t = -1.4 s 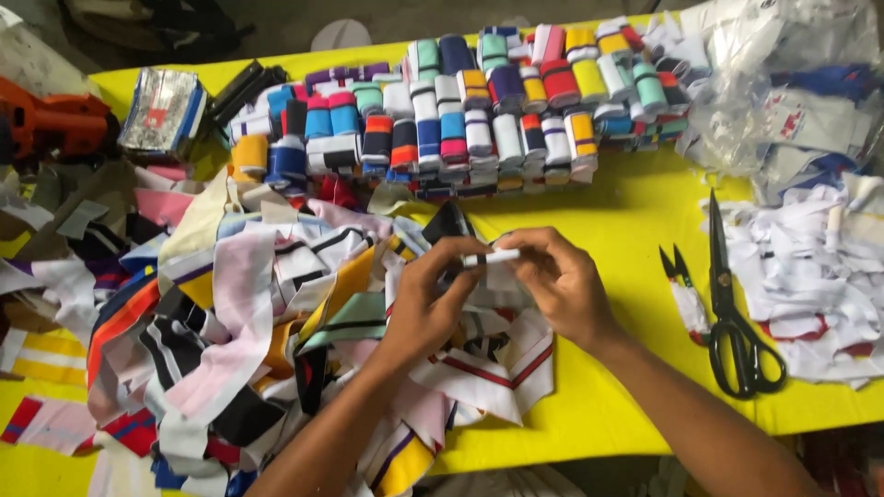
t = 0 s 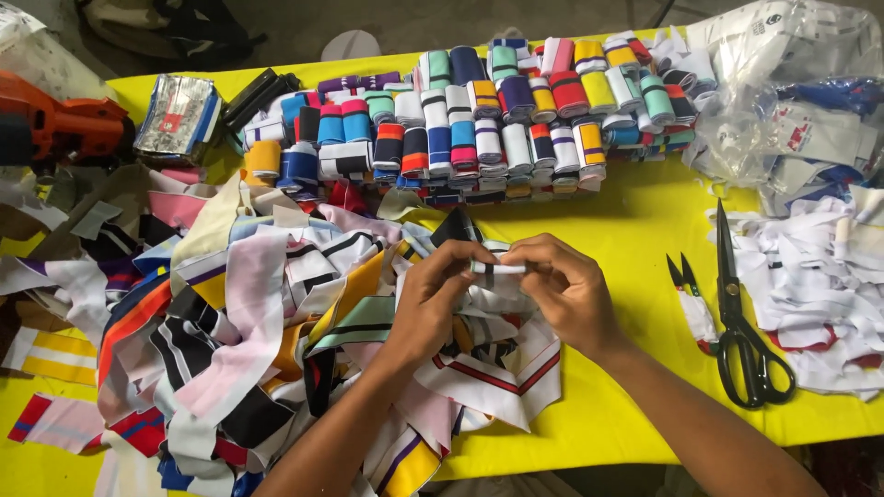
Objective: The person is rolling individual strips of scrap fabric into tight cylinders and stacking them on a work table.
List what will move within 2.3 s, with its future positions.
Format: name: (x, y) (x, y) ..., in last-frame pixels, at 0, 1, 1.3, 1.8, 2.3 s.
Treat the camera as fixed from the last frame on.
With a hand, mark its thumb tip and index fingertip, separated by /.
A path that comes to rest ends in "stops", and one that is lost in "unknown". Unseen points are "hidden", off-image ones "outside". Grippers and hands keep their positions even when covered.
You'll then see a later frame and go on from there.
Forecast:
left hand: (467, 267)/(492, 253) (496, 274)/(478, 257) (495, 274)/(473, 262) (483, 269)/(490, 251) (484, 263)/(490, 241)

